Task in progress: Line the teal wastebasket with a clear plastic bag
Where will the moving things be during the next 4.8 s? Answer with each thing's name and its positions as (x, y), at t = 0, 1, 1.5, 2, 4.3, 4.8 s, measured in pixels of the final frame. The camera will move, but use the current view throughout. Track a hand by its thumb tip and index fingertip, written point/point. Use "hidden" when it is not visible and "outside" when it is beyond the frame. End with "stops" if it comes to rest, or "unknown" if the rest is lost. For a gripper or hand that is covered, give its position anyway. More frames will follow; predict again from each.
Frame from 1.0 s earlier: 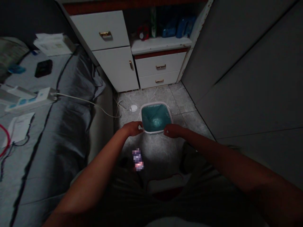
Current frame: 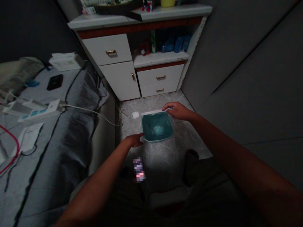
white wastebasket rim ring: (155, 112) (153, 99) stops
clear plastic bag: (157, 127) (157, 127) (156, 127) (157, 126) (158, 157) (160, 154)
left hand: (143, 144)/(144, 134) (139, 136)/(140, 130) (138, 137)/(140, 133) (132, 130)/(135, 126) (126, 149)/(118, 150) (135, 145)/(132, 143)
right hand: (167, 111)/(162, 111) (172, 112)/(168, 102) (174, 125)/(169, 125) (179, 122)/(178, 124) (197, 141)/(198, 139) (188, 137)/(188, 136)

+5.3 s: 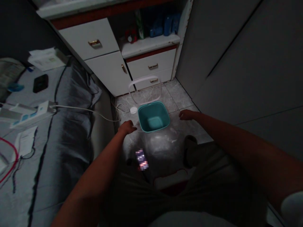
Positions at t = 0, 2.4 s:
left hand: (136, 128)/(133, 126) (109, 84)/(124, 102)
right hand: (181, 119)/(179, 118) (176, 68)/(172, 91)

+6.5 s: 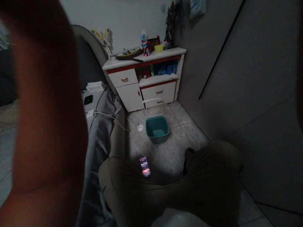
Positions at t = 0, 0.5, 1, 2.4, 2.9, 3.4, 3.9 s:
clear plastic bag: hidden (157, 133) (161, 130) (156, 123) (155, 121) (156, 124) (157, 126)

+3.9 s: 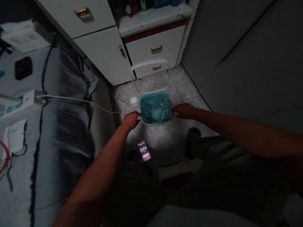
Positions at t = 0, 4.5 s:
left hand: (139, 120)/(142, 116) (140, 95)/(140, 98)
right hand: (177, 116)/(173, 113) (172, 98)/(171, 99)

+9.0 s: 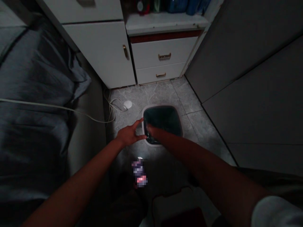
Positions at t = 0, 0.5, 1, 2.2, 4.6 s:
white wastebasket rim ring: (162, 125) (162, 125) (162, 125) (162, 125) (157, 116)

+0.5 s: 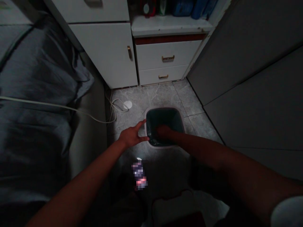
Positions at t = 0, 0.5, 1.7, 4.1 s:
white wastebasket rim ring: (165, 127) (165, 127) (165, 127) (159, 119)
clear plastic bag: (164, 128) (165, 128) (171, 131) (171, 131)
right hand: (157, 135)/(156, 135) (177, 138)/(175, 137) (234, 108)/(281, 50) unknown

